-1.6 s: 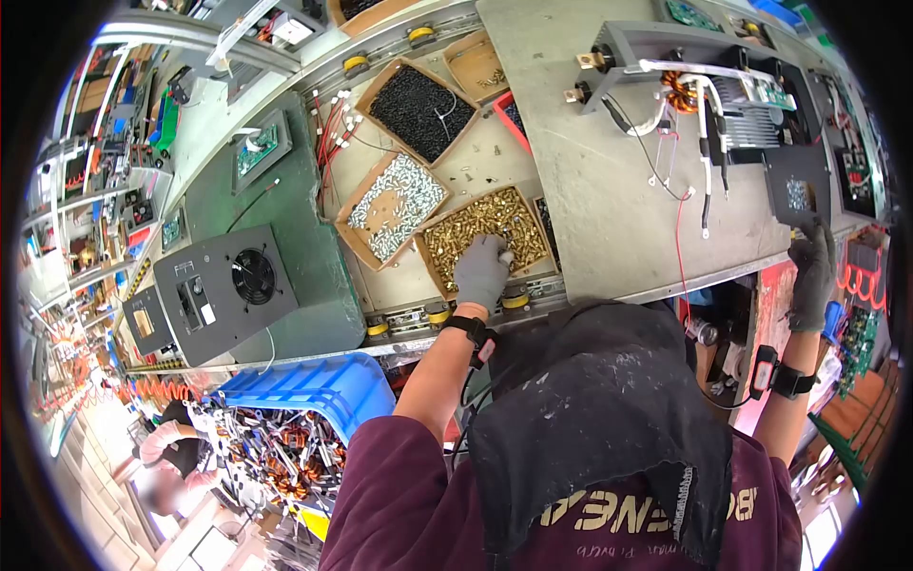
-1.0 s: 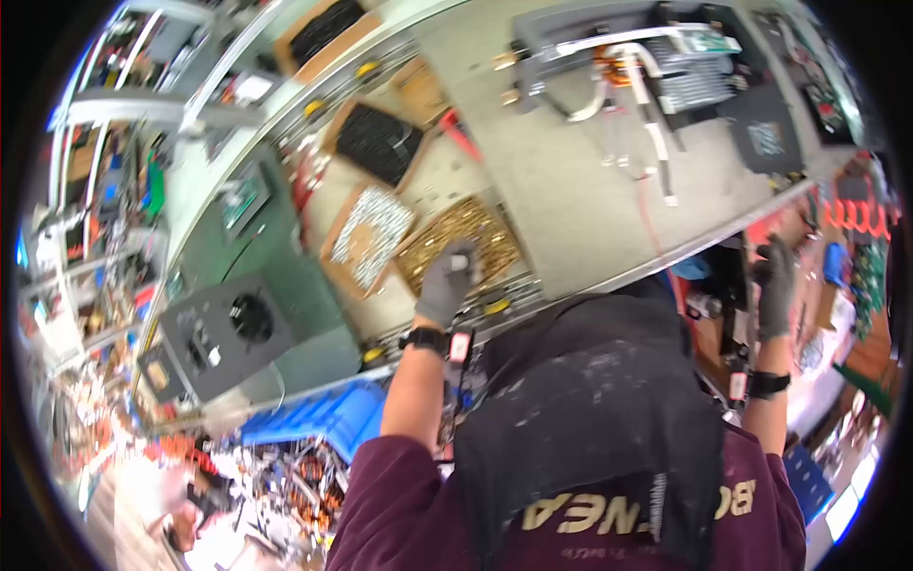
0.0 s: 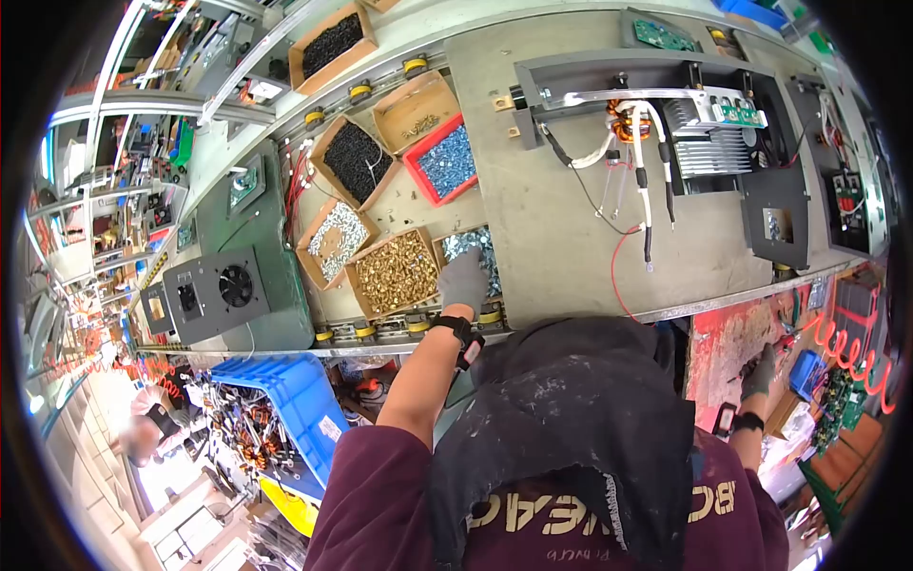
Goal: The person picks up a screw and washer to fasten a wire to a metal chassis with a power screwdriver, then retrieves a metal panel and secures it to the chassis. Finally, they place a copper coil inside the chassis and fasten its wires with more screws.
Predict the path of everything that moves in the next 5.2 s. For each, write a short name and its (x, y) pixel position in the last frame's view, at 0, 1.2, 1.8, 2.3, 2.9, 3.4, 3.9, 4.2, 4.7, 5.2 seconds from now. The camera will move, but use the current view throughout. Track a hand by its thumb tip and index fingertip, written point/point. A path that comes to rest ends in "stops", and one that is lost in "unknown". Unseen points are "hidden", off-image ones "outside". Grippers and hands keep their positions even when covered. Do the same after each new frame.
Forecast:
red pneumatic screwdriver: (778, 355) (882, 217) (827, 175) (818, 158) (827, 142) (815, 121) (804, 111) (782, 74) (772, 64) (777, 63)
long silver metal busbar: (628, 94) (628, 94) (628, 94) (628, 94) (628, 94) (628, 94) (591, 119) (590, 124) (585, 118) (622, 109)
silver screw with washer: hidden hidden hidden (605, 180) (696, 149) (721, 84) (722, 67) hidden hidden hidden
left hand: (485, 272)/(477, 258) (468, 247)/(455, 253) (471, 246)/(457, 249) (595, 184)/(605, 165) (689, 143)/(695, 141) (706, 100)/(706, 93) (677, 98)/(670, 93) (666, 106)/(662, 109) (671, 87)/(665, 80) (648, 134)/(654, 148)
right hand: (769, 343)/(762, 356) (883, 220)/(863, 157) (844, 177)/(822, 158) (847, 168)/(818, 102) (817, 137)/(809, 105) (800, 99)/(803, 83) (775, 92)/(787, 72) (741, 62)/(746, 44) (725, 55)/(731, 41) (736, 57)/(728, 42)

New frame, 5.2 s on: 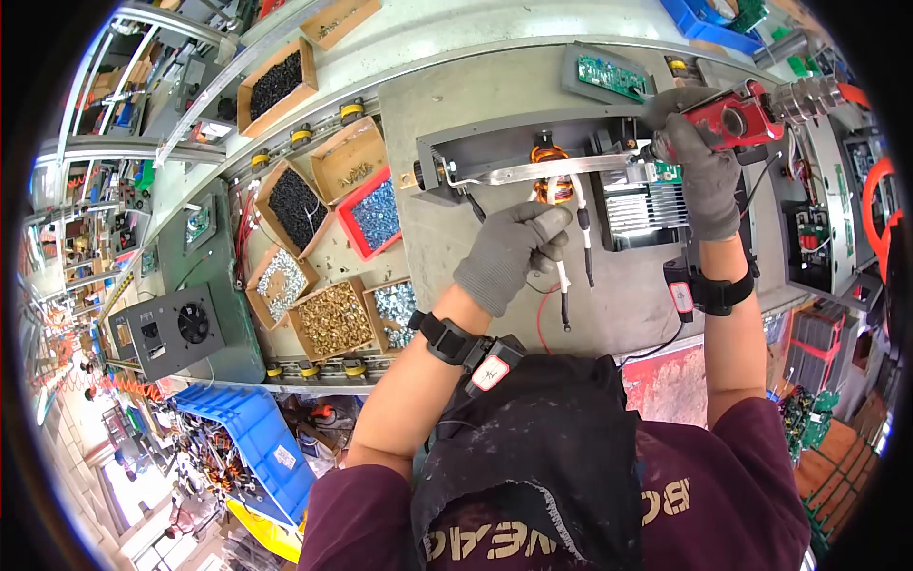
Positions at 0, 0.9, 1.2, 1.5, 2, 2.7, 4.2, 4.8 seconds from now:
red pneumatic screwdriver: (728, 123) (731, 242) (751, 261) (772, 270) (732, 267) (743, 272) (809, 242) (786, 318)
short white-sleeved coil wire: (585, 226) (585, 226) (585, 226) (585, 226) (592, 230) (613, 240) (637, 197) (647, 203)
left hand: (555, 212)/(565, 222) (563, 205)/(574, 230) (585, 211)/(594, 248) (610, 220)/(607, 255) (577, 250)/(587, 241) (597, 250)/(603, 242) (621, 194)/(632, 194) (614, 198)/(621, 229)
right hand: (672, 118)/(666, 99) (708, 239)/(708, 161) (724, 264)/(731, 185) (746, 279)/(749, 202) (728, 256)/(728, 229) (724, 262)/(730, 236) (799, 226)/(807, 168) (750, 311)/(780, 228)

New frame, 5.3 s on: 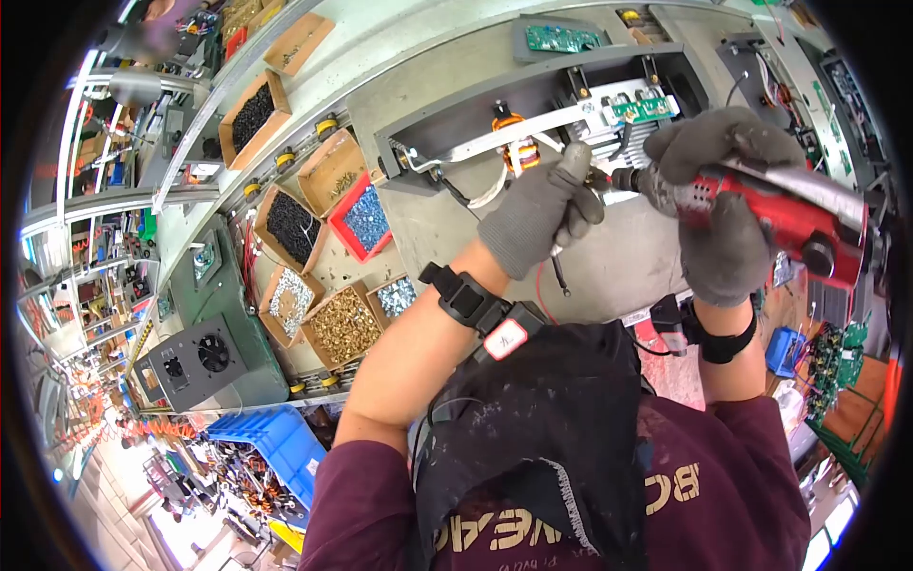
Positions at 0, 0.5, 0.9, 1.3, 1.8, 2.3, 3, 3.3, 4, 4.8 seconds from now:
red pneumatic screwdriver: (766, 208) (806, 209) (832, 131) (801, 89) (795, 91) (808, 106) (818, 111) (813, 102) (795, 94) (806, 68)
long white-sleeved coil wire: (556, 264) (594, 222) (608, 93) (598, 91) (597, 78) (605, 86) (596, 87) (590, 83) (592, 79) (588, 69)
left hand: (588, 166)/(596, 201) (597, 245)/(614, 237) (620, 71)/(631, 102) (612, 70)/(630, 112) (611, 59)/(631, 102) (633, 83)/(638, 83) (614, 56)/(628, 70) (607, 43)/(618, 81) (606, 41)/(616, 88) (593, 38)/(612, 69)
right hand: (726, 210)/(736, 117) (819, 200)/(808, 158) (853, 126)/(839, 88) (801, 74)/(798, 41) (777, 62)/(787, 35) (807, 99)/(780, 48) (812, 110)/(808, 54) (804, 99)/(801, 48) (797, 71)/(759, 31) unknown

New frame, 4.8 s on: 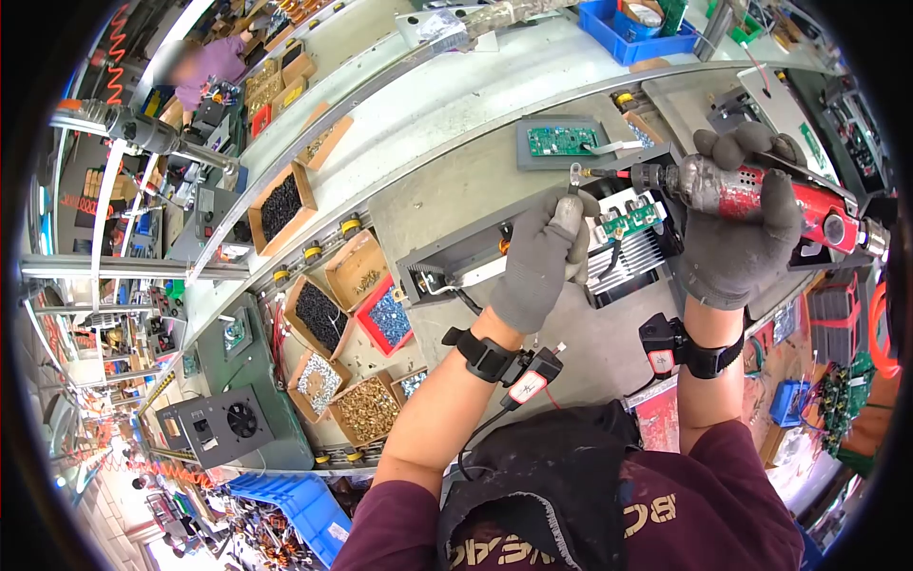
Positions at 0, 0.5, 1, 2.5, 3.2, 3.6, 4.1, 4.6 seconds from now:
red pneumatic screwdriver: (770, 200) (755, 236) (763, 235) (717, 174) (770, 247) (625, 373) (377, 453) (471, 504)
long white-sleeved coil wire: (572, 221) (611, 244) (615, 239) (563, 282) stops
small brass screw: hidden hidden hidden hidden hidden hidden (424, 384) (437, 435)
left hand: (574, 198)/(594, 213) (640, 222)/(640, 253) (639, 216)/(639, 248) (612, 273)/(615, 253) (358, 287)/(358, 284) (377, 255)/(378, 254) (397, 374)/(427, 384) (448, 396)/(475, 411)
right hand: (782, 185)/(771, 136) (714, 213)/(735, 171) (744, 222)/(759, 180) (666, 182)/(672, 152) (794, 228)/(771, 190) (592, 378)/(660, 293) (371, 468)/(376, 412) (457, 510)/(463, 457)

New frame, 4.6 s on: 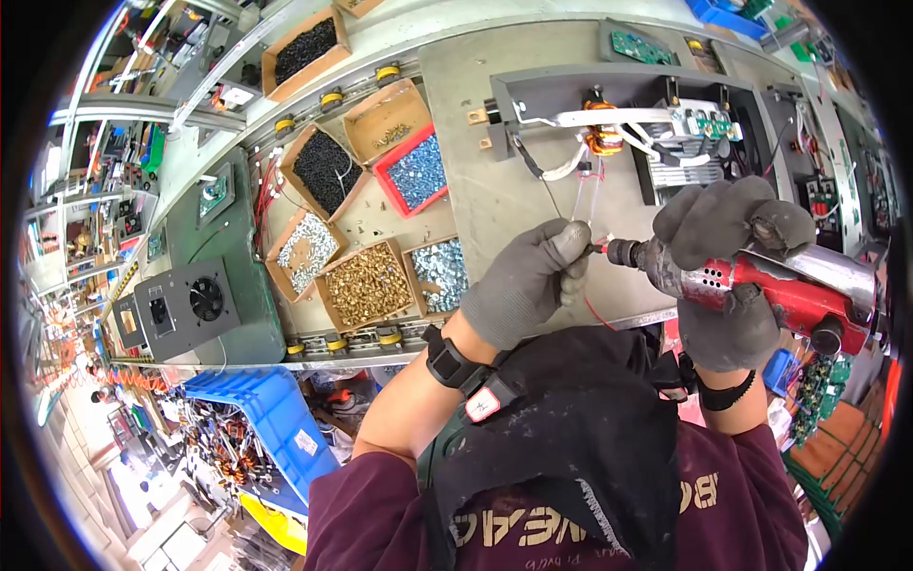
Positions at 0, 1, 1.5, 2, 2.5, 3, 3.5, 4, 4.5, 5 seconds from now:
red pneumatic screwdriver: (763, 285) (807, 192) (676, 45) (651, 38) (627, 39) (620, 51) (756, 116) (711, 344) (715, 355) (715, 355)
thin red and black wire: (588, 297) (578, 208) (559, 175) (562, 176) (563, 174) (561, 171) (561, 180) (567, 183) (546, 193) (540, 173)
small brass screw: (591, 248) (685, 162) (566, 85) (550, 83) (540, 86) hidden hidden hidden hidden hidden
left hand: (568, 219)/(586, 251) (592, 198)/(596, 192) (561, 152)/(565, 152) (557, 159)/(565, 173) (572, 164)/(575, 174) (566, 162)/(567, 175) (559, 157)/(562, 168) (569, 121)/(582, 137) (565, 141)/(579, 150) (539, 169)/(550, 176)
right hand: (744, 301)/(739, 219) (826, 213)/(819, 163) (686, 53)/(673, 16) (663, 47)/(651, 12) (624, 53)/(620, 16) (591, 65)/(597, 33) (726, 122)/(724, 72) (697, 351)/(717, 335) (654, 139)/(654, 102) unknown

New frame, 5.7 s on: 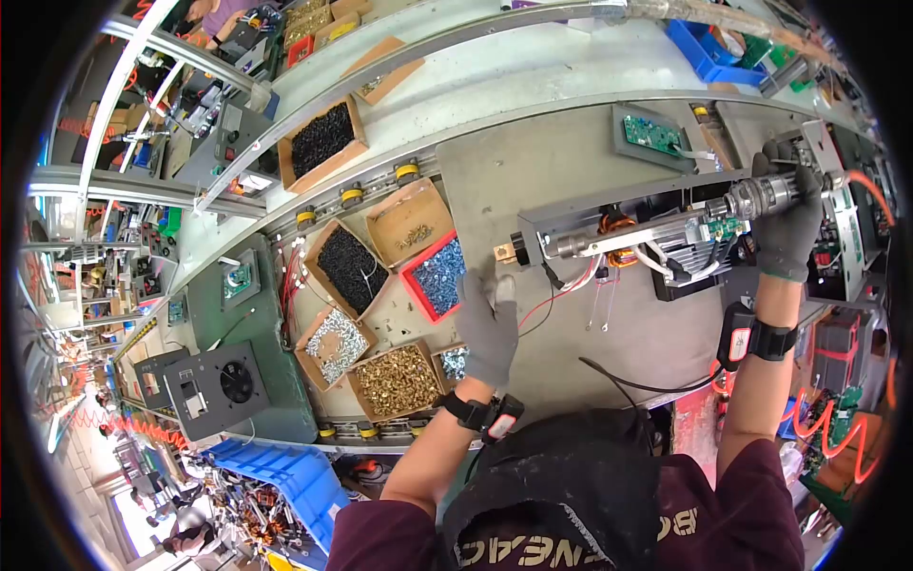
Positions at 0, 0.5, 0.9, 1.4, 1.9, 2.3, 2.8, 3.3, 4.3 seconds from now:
silver pneumatic socket wrench: (756, 197) (713, 205) (717, 204) (749, 175) hidden outside hidden hidden hidden
dark gray metal chassis: (642, 231) (642, 231) (642, 231) (642, 231) (642, 231) (642, 231) (642, 231) (571, 252) hidden
left hand: (497, 283)/(487, 258) (519, 230)/(516, 204) (518, 228)/(513, 203) (521, 232)/(515, 206) (523, 247)/(506, 209) (595, 424)/(619, 416) (662, 467)/(670, 455) (663, 503)/(672, 485) outside
right hand: (803, 171)/(784, 149) (745, 180)/(731, 179) (746, 176)/(733, 172) (783, 147)/(765, 131) unknown

